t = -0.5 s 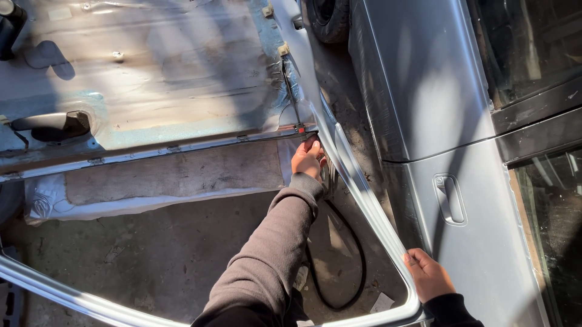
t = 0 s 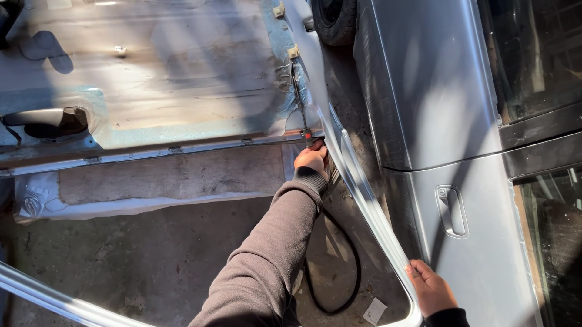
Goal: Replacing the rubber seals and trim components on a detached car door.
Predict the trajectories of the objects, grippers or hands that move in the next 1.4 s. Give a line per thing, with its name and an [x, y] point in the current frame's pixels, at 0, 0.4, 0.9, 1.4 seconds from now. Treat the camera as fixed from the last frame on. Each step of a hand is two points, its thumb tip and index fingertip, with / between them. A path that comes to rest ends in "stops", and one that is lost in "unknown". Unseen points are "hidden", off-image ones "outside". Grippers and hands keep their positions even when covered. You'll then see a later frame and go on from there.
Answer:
left hand: [321, 146]/[321, 140] [331, 167]/[334, 164] [334, 175]/[336, 162] [333, 170]/[332, 155]

